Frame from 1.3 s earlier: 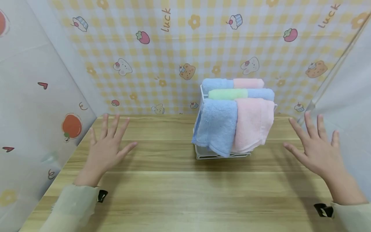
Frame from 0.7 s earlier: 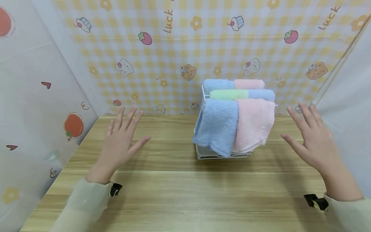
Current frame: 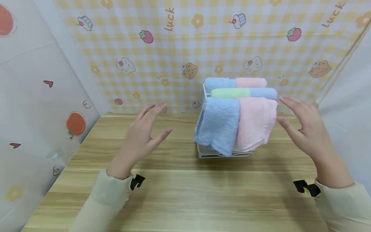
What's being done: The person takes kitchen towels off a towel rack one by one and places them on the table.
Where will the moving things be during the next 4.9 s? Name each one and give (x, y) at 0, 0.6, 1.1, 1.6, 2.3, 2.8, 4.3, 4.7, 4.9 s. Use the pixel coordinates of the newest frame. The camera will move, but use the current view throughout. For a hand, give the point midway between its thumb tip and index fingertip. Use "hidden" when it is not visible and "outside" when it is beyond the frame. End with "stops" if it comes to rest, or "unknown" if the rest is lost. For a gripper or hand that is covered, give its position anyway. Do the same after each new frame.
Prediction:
light blue towel: (219, 125) (219, 125) (219, 125) (219, 125) (220, 125) (219, 126) (217, 104) (211, 98) (208, 92)
left hand: (167, 117) (190, 114) (204, 111) (208, 107) (219, 103) (218, 105) (206, 84) (199, 77) (194, 72)

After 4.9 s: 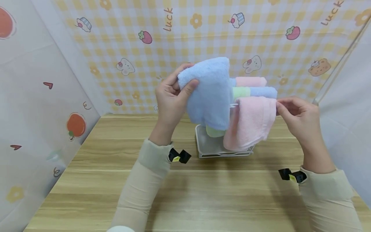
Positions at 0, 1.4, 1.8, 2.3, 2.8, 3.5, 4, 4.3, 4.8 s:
light blue towel: (207, 92) (139, 105) (138, 118) (137, 132) (138, 136) (140, 137) (141, 136) (141, 137) (139, 139)
left hand: (193, 72) (122, 85) (122, 98) (128, 110) (135, 117) (137, 118) (138, 120) (135, 123) (131, 125)

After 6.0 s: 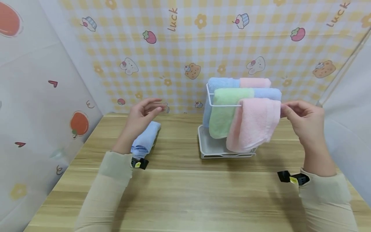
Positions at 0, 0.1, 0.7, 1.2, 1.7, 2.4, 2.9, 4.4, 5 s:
pink towel: (256, 124) (256, 124) (256, 124) (256, 124) (256, 124) (261, 127) (262, 123) (241, 108) (230, 97)
left hand: (160, 104) (168, 104) (220, 107) (242, 110) (258, 107) (263, 107) (261, 106) (232, 95) (210, 87)
right hand: (280, 106) (281, 108) (288, 111) (287, 111) (287, 110) (288, 111) (288, 110) (288, 117) (289, 115)

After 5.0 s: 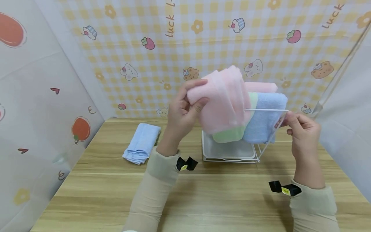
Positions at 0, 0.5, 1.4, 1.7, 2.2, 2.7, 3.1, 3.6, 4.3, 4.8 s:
pink towel: (223, 100) (214, 94) (187, 90) (177, 89) (167, 104) (166, 133) (167, 135) (166, 137) (167, 140) (167, 142)
left hand: (205, 90) (192, 86) (160, 84) (151, 84) (152, 93) (159, 112) (165, 116) (163, 120) (165, 125) (159, 129)

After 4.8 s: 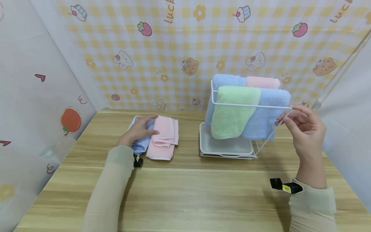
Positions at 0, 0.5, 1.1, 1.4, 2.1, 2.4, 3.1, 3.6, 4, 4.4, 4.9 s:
light green towel: (234, 112) (234, 112) (234, 112) (234, 112) (234, 112) (234, 112) (234, 112) (233, 111) (233, 110) (234, 109) (235, 101)
left hand: (155, 123) (155, 126) (163, 108) (175, 97) (215, 85) (226, 88) (233, 92) (234, 91) (234, 88) (233, 86) (231, 77)

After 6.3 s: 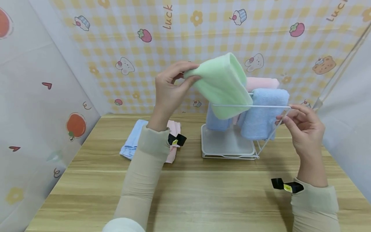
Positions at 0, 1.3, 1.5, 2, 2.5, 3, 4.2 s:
light green towel: (223, 84) (192, 76) (188, 77) (180, 83) (177, 111) (182, 141) (187, 142)
left hand: (197, 70) (157, 72) (154, 74) (147, 78) (157, 92) (173, 119) (182, 120)

